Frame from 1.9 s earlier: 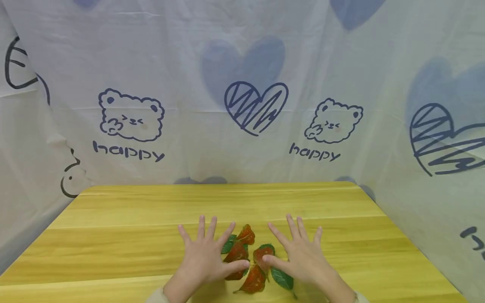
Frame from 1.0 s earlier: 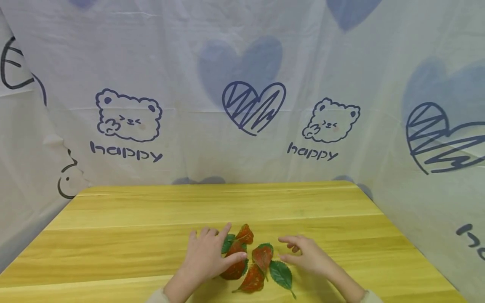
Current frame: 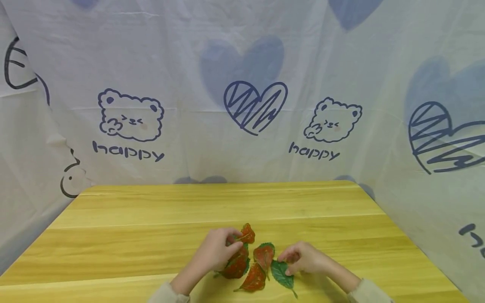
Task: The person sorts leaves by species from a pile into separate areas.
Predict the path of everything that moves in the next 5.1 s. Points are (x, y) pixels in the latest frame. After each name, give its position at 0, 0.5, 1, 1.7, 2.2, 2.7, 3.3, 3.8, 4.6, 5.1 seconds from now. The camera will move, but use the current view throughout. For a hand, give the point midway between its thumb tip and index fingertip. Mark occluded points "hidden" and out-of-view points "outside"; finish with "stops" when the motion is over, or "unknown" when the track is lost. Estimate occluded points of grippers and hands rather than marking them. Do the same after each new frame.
red leaf with pale spots: (263, 257) (263, 257) (263, 257) (264, 256) (269, 258) (272, 259) (260, 246) (241, 232) (195, 225) (178, 225)
left hand: (243, 237) (249, 240) (251, 242) (255, 245) (259, 244) (263, 241) (255, 229) (234, 225) (193, 216) (177, 218)

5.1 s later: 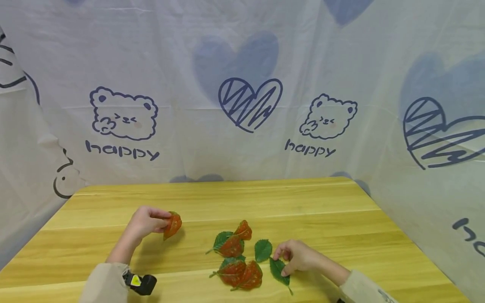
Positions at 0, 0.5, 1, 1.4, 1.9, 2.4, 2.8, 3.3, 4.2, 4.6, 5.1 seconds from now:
left hand: (173, 217) (173, 222) (173, 221) (173, 217) (186, 217) (204, 222) (221, 231) (237, 247) (251, 262) (249, 267) (247, 267)

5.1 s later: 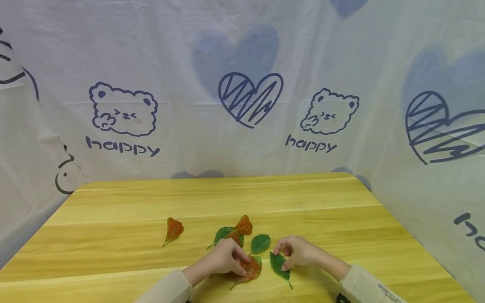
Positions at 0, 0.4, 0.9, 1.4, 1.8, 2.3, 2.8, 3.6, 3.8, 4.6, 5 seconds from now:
small green leaf: (261, 243) (261, 243) (261, 243) (259, 242) (258, 239) (267, 235) (280, 212) (285, 220) stops
right hand: (275, 257) (273, 248) (266, 237) (262, 237) (261, 233) (268, 223) (280, 209) (286, 211) (286, 211) (284, 214) (281, 221)

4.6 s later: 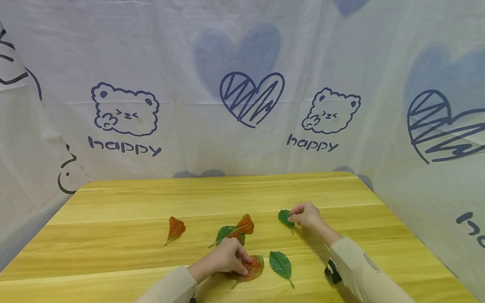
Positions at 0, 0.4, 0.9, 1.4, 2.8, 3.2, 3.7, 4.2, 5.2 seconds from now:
red leaf with green edge: (253, 268) (253, 268) (253, 268) (253, 268) (256, 268) (255, 264) (257, 262) (248, 242) (207, 222)
left hand: (248, 262) (248, 263) (249, 263) (249, 263) (252, 259) (254, 255) (256, 252) (245, 237) (207, 217)
right hand: (285, 214) (283, 221) (282, 236) (280, 249) (279, 256) stops

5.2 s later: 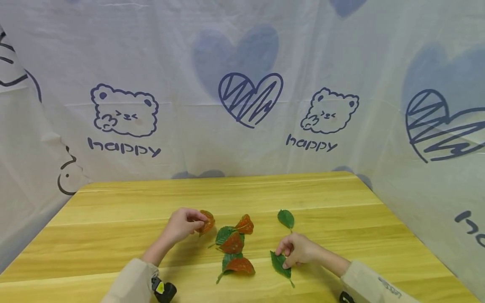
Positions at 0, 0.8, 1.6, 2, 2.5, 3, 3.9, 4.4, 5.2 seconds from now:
red leaf with green edge: (206, 222) (194, 226) stops
long green leaf: (280, 264) (281, 265) (280, 264) (281, 265) (281, 265) (281, 265) (280, 265) (281, 264) (288, 250)
left hand: (206, 218) (195, 222) (194, 225) (191, 224) (193, 222) (215, 230) (240, 260) (238, 266) (237, 267)
right hand: (278, 256) (277, 257) (278, 256) (278, 256) (278, 256) (277, 255) (276, 256) (276, 256) (283, 241)

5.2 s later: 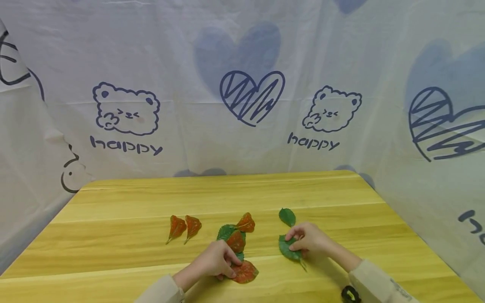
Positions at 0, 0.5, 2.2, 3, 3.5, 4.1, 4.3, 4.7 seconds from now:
long green leaf: (289, 248) (304, 227) (304, 218) stops
right hand: (284, 240) (299, 220) (299, 212) (273, 221) (254, 231) (243, 232) stops

